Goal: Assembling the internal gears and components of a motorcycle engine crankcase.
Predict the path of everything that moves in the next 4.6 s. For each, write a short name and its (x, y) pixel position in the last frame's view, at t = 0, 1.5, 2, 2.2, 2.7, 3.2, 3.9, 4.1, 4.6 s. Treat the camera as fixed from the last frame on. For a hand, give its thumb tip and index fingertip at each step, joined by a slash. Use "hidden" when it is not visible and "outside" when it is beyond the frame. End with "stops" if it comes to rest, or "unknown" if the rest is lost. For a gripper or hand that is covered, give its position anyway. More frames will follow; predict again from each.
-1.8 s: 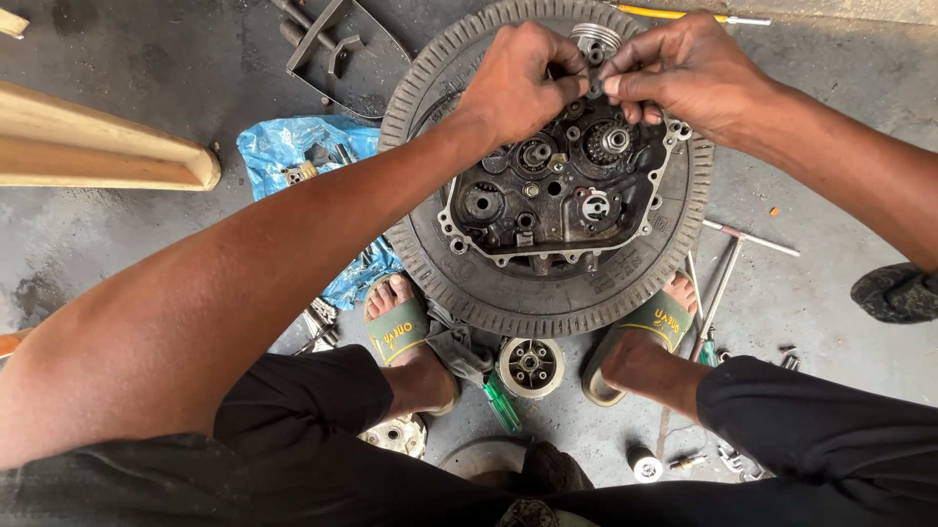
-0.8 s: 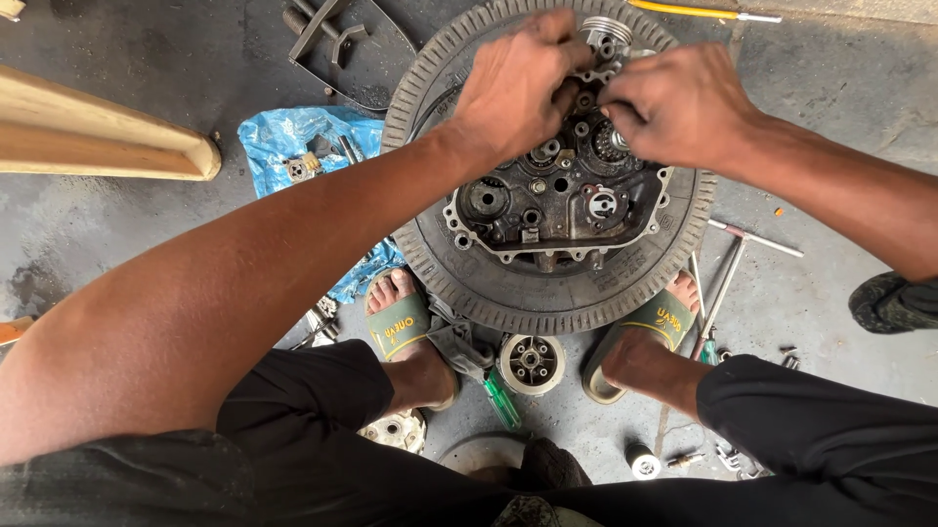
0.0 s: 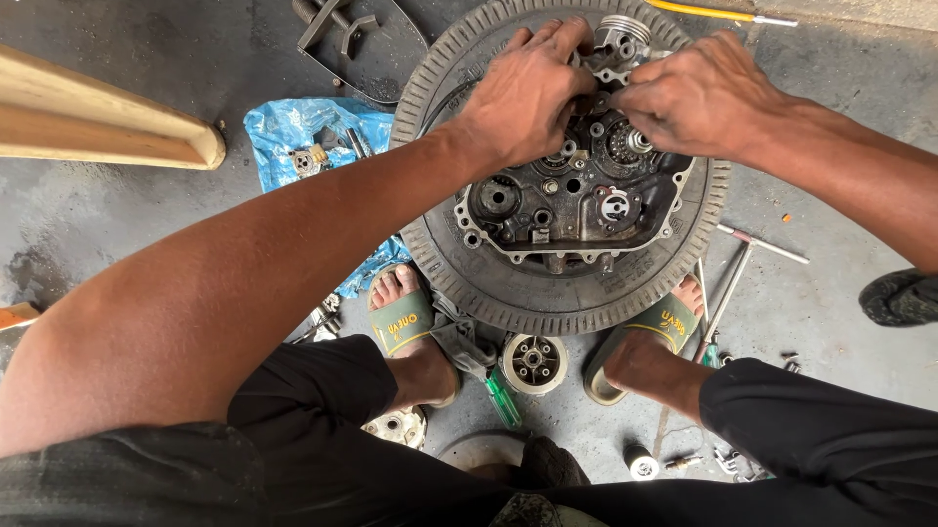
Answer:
small metal lever with bolt: (595, 107) (585, 101) (583, 103) (581, 101) (578, 108) stops
left hand: (558, 104)/(585, 95) (549, 127)/(566, 92) (541, 125)/(557, 100) (537, 122)/(559, 103) (535, 115)/(563, 93) (533, 112)/(564, 85) (531, 114)/(563, 89) stops
right hand: (638, 109)/(624, 107) (642, 107)/(610, 106) (644, 110)/(614, 109) (645, 112)/(608, 104) stops

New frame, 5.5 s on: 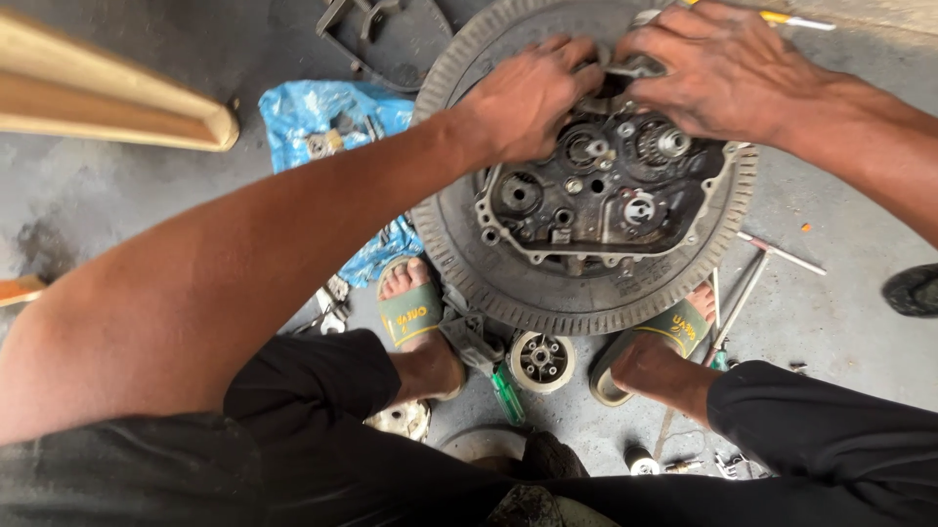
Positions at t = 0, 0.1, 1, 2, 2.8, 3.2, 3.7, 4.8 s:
left hand: (551, 123)/(597, 74) (557, 116)/(594, 75) (535, 145)/(564, 77) (531, 134)/(581, 65) (562, 128)/(596, 86) (555, 153)/(592, 97) (603, 173)/(593, 106) (576, 159)/(594, 118)
right hand: (668, 110)/(646, 100) (669, 110)/(652, 98) (657, 106)/(639, 84) (666, 97)/(633, 86) (671, 116)/(645, 105) (654, 121)/(637, 108) (652, 118)/(640, 107) (667, 106)/(627, 101)

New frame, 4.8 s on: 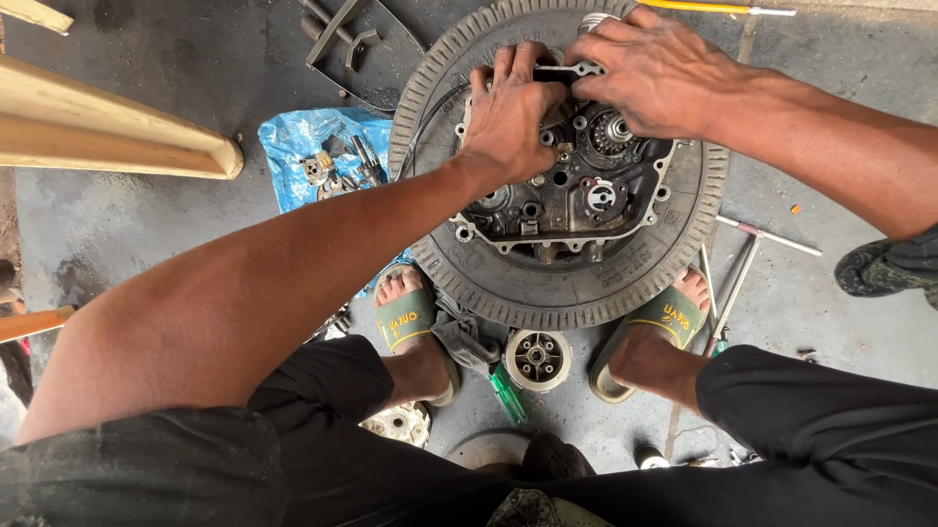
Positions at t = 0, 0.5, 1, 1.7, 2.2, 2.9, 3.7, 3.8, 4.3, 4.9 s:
left hand: (542, 156)/(553, 115) (560, 154)/(530, 78) (562, 157)/(553, 120) (560, 165)/(555, 122) (564, 170)/(547, 101) (502, 157)/(535, 77) (491, 160)/(555, 116) (494, 162)/(555, 121) (504, 162)/(558, 130) (495, 148)/(548, 126)
right hand: (621, 97)/(584, 96) (615, 105)/(590, 97) (608, 108)/(590, 104) (606, 109)/(589, 104) (595, 113)/(590, 104) (613, 94)/(594, 92) (613, 107)/(592, 106) (615, 111)/(594, 106) (608, 109)/(594, 104) (598, 115)/(592, 105)

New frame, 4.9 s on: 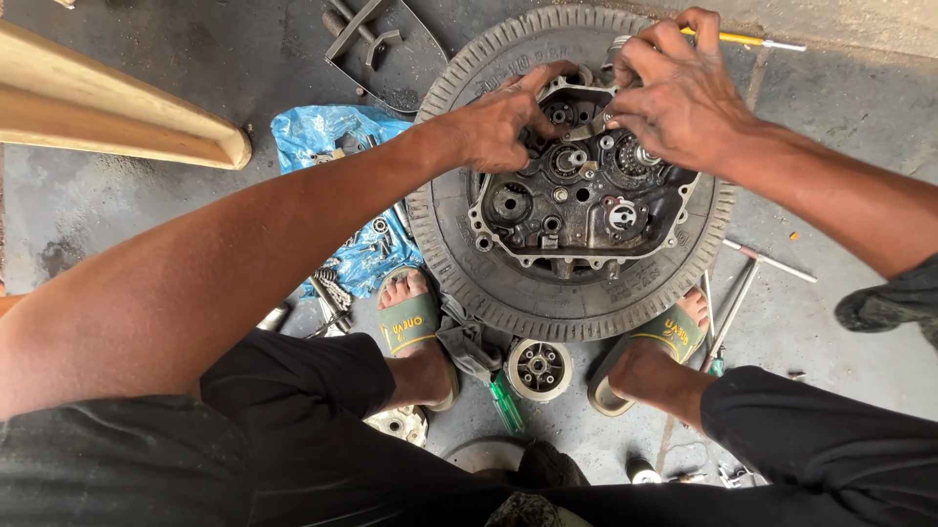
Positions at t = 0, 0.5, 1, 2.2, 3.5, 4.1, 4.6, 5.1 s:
small metal lever with bolt: (582, 130) (580, 116) (596, 118) (588, 113) hidden hidden hidden hidden
left hand: (516, 155)/(570, 137) (570, 134)/(569, 115) (573, 126)/(578, 108) (564, 126)/(573, 110) (560, 123)/(572, 108) (551, 124)/(563, 111) (547, 127)/(571, 107) (557, 128)/(565, 108)
right hand: (619, 129)/(614, 119) (646, 116)/(619, 114) (628, 133)/(615, 125) (634, 119)/(603, 126) (625, 116)/(610, 120) (637, 125)/(619, 109) stops

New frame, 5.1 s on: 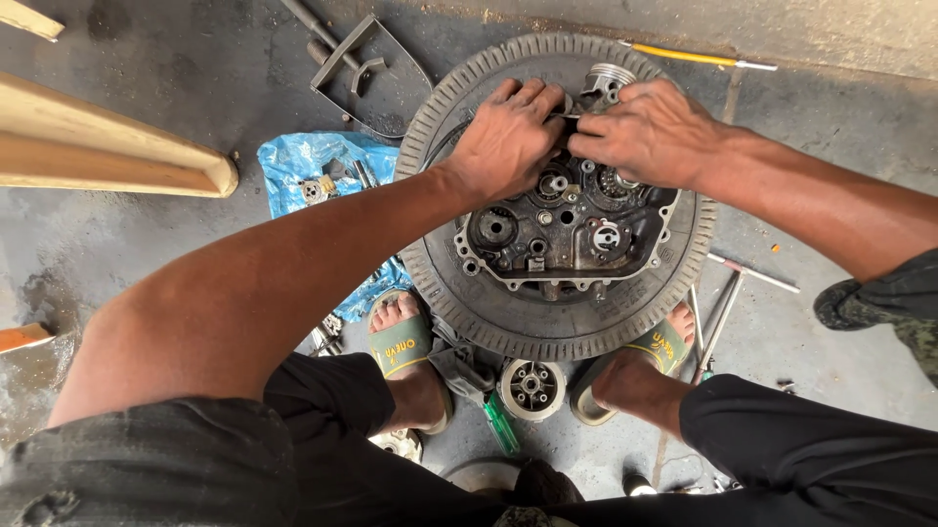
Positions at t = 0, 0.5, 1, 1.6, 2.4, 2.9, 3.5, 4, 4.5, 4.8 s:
open engine crankcase: (572, 206) (574, 200) (573, 197) (577, 199) (569, 185) (575, 194) (572, 202) (570, 205) (576, 196) (575, 192)
left hand: (542, 151)/(548, 131) (523, 155)/(548, 124) (512, 151)/(542, 125) (513, 147)/(545, 113) (508, 151)/(533, 108) (516, 136)/(539, 112) (516, 132)/(546, 122) (519, 135)/(545, 124) (528, 170)/(564, 147) (527, 191)/(557, 180)
right hand: (614, 146)/(590, 142) (621, 135)/(599, 127) (622, 131)/(580, 127) (611, 138)/(584, 133) (605, 118)/(590, 115) (609, 117)/(587, 125) (610, 139)/(583, 143) (613, 149)/(590, 136) (687, 123)/(680, 98) (773, 166)/(765, 131)

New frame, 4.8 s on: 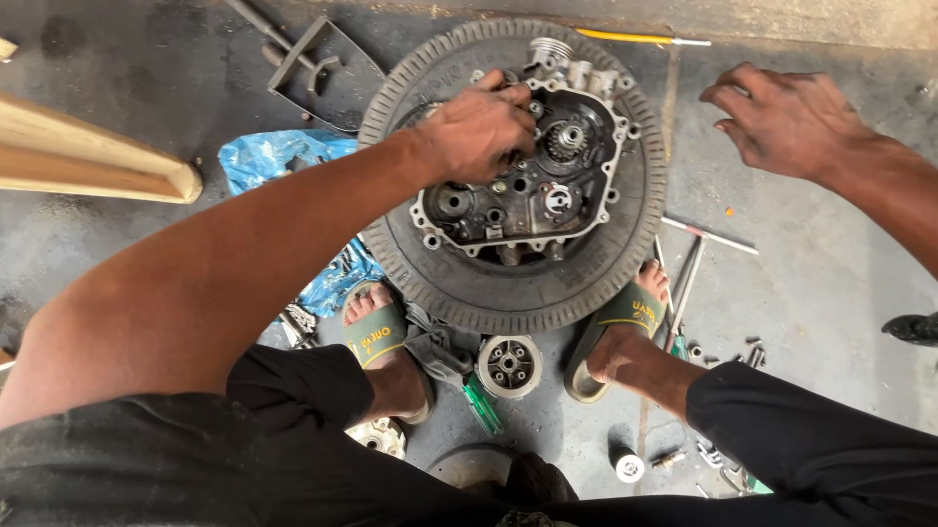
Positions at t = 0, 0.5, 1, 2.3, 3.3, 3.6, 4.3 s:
green-handled long screwdriver: (670, 303) (670, 303) (670, 303) hidden (659, 62) (648, 64) (672, 72)
left hand: (492, 172)/(520, 160) (523, 162)/(522, 151) (518, 162)/(531, 150) (525, 143)/(570, 128) (565, 144)/(575, 132) stops
right hand: (725, 130)/(714, 97) (828, 198)/(829, 172) (665, 355)/(679, 359) unknown

